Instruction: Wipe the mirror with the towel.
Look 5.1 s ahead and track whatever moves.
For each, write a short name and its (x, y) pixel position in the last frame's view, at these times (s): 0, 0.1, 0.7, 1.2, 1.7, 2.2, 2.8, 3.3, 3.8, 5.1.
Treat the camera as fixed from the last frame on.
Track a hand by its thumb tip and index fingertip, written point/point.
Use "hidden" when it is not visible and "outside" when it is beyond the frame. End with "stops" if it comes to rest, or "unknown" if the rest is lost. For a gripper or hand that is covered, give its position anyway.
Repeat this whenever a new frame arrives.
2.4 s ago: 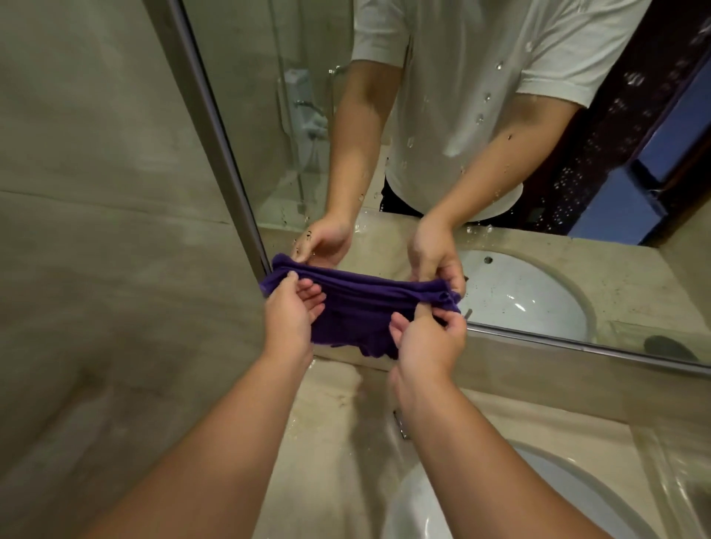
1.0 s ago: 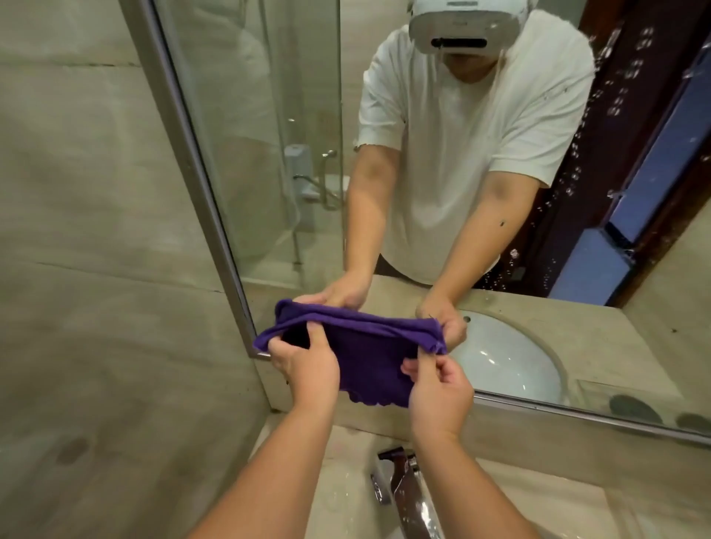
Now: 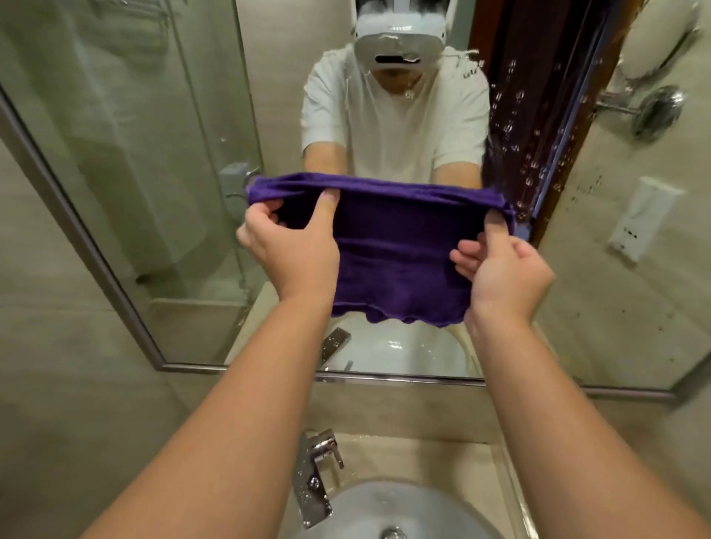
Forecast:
purple towel: (394, 247) (399, 282) (463, 332) (607, 186) (582, 368) (658, 332) (650, 324) (563, 383) (411, 378) (258, 389)
left hand: (329, 190)/(285, 200) (341, 232)/(302, 242) (401, 297)/(368, 311) (566, 139)/(486, 144) (544, 343)/(487, 337) (612, 303)/(584, 300) (594, 305)/(585, 288) (517, 374)/(497, 366) (356, 378)/(342, 366) (213, 351)/(233, 350)
right hand: (489, 211)/(474, 237) (488, 253)/(469, 278) (588, 279)/(545, 293) (702, 116)/outside (631, 348)/(654, 367) outside outside (622, 365)/(639, 376) (459, 361)/(485, 369) (284, 358)/(287, 366)

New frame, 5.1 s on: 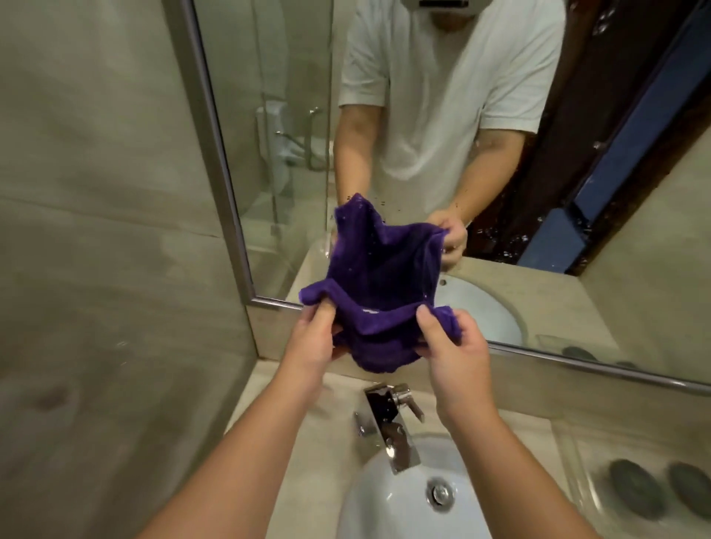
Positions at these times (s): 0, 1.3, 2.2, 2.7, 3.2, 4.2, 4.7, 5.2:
purple towel: (380, 336) outside outside outside (512, 528) outside outside outside
left hand: (330, 291)/(343, 293) outside outside outside outside outside outside outside
right hand: (419, 308)/(420, 317) outside/(687, 485) outside outside/(513, 512) outside outside outside/(553, 483) outside

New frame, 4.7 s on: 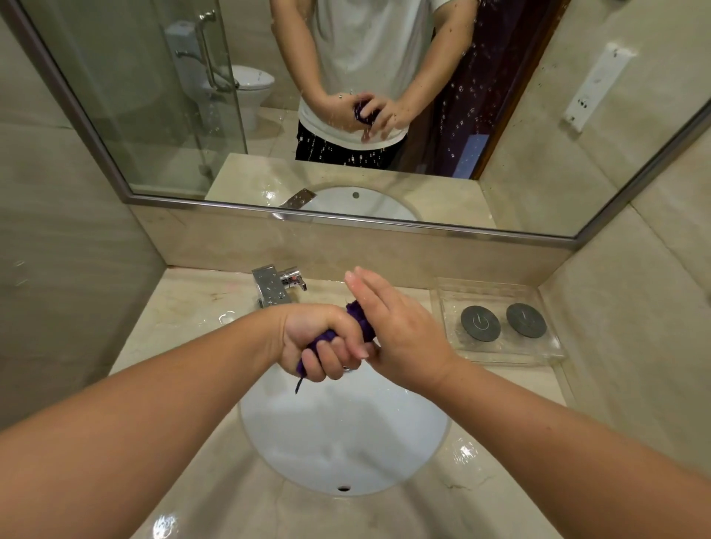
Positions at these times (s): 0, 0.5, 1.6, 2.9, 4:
purple towel: (342, 333) (371, 342) (375, 319) (417, 232) (481, 181)
left hand: (356, 362)/(348, 346) (364, 369)/(357, 366) (369, 330)/(370, 326) (396, 161)/(400, 184) (415, 54)/(397, 69)
right hand: (354, 335)/(348, 278) (383, 349)/(379, 345) (394, 319)/(386, 318) (455, 268)/(467, 250) (693, 153)/(650, 163)

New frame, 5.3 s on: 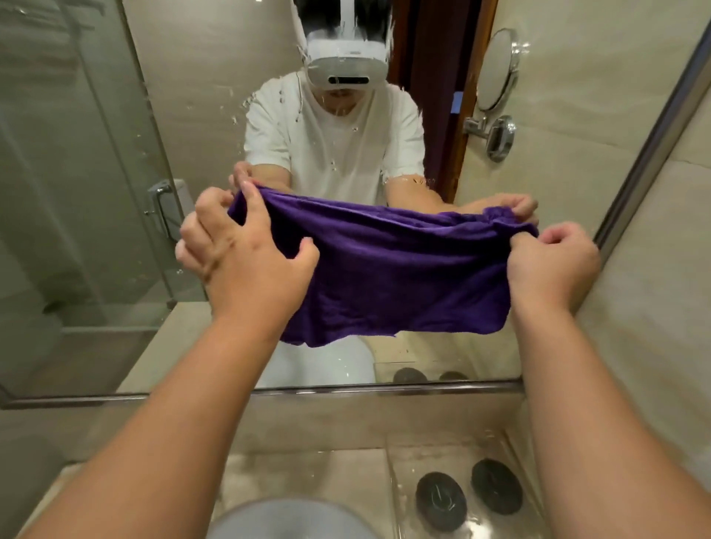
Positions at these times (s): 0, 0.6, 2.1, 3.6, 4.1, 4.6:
purple towel: (389, 270) (393, 266) (363, 215) (440, 212) (478, 91) (461, 197)
left hand: (304, 239)/(245, 187) (319, 234)/(293, 233) (356, 221)/(267, 170) (438, 233)/(369, 166) (483, 109)/(407, 4) (472, 180)/(410, 100)
right hand: (523, 241)/(535, 246) (480, 239)/(513, 219) (388, 170)/(477, 151) (497, 160)/(577, 160) (566, 11)/(663, 6) (518, 158)/(593, 166)

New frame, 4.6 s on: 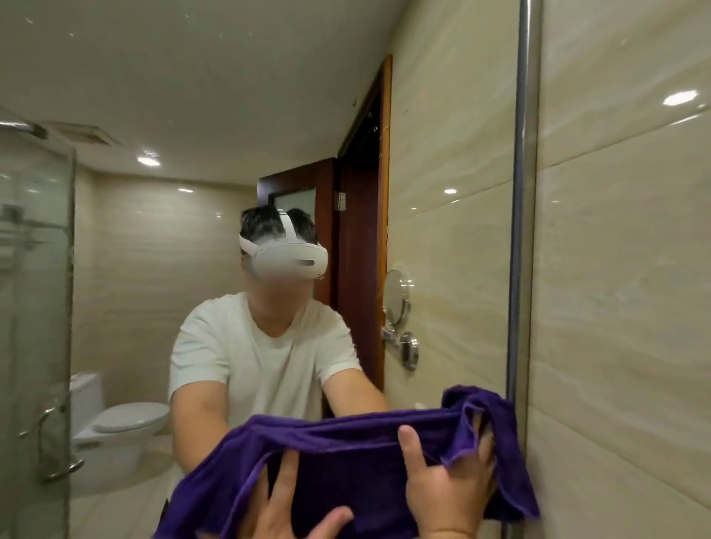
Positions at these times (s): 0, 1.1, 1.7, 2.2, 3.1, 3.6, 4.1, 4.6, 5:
purple towel: (353, 472) (346, 64) (361, 113) (369, 278) (290, 84) (247, 13) (188, 97) (114, 213) (80, 394)
left hand: (352, 474)/(292, 386) (331, 52)/outside (355, 110)/(304, 19) (362, 290)/(325, 208) (260, 86)/outside (204, 6)/outside (150, 106)/(104, 3) (68, 233)/(24, 128) (31, 432)/(9, 322)
right hand: (403, 421)/(475, 408) outside/(478, 13) (408, 71)/(489, 69) (416, 244)/(489, 232) (332, 30)/(424, 37) outside (224, 48)/(344, 51) (167, 174)/(292, 163) (142, 358)/(276, 335)

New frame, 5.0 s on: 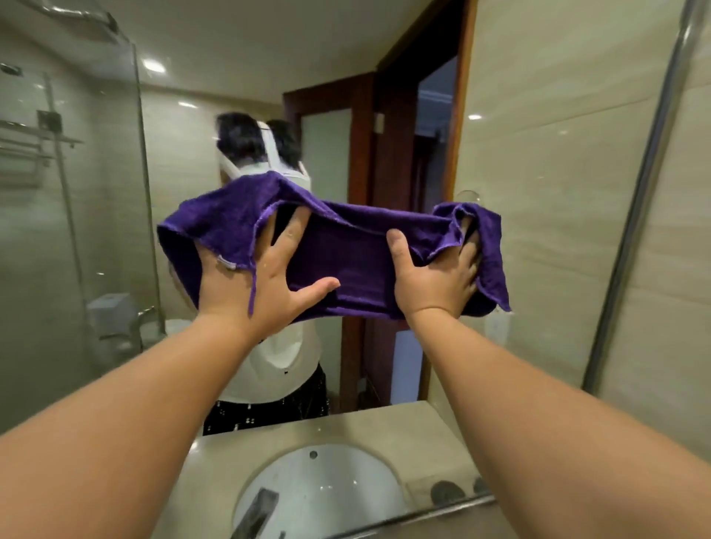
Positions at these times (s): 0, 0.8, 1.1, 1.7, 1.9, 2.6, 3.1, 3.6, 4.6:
purple towel: (347, 258) (369, 275) (415, 166) (413, 330) (397, 363) (298, 457) (282, 284) (281, 426) outside
left hand: (333, 279)/(303, 198) (362, 294)/(323, 226) (414, 181)/(374, 105) (403, 354)/(371, 293) (385, 388)/(353, 329) (278, 477)/(244, 420) (269, 311)/(213, 240) (261, 460)/(218, 400) outside
right hand: (394, 231)/(470, 222) (418, 240)/(488, 233) (473, 125)/(541, 127) (454, 304)/(515, 298) (438, 341)/(497, 336) (337, 439)/(410, 422) (337, 254)/(420, 238) (325, 402)/(394, 378) outside/(240, 526)

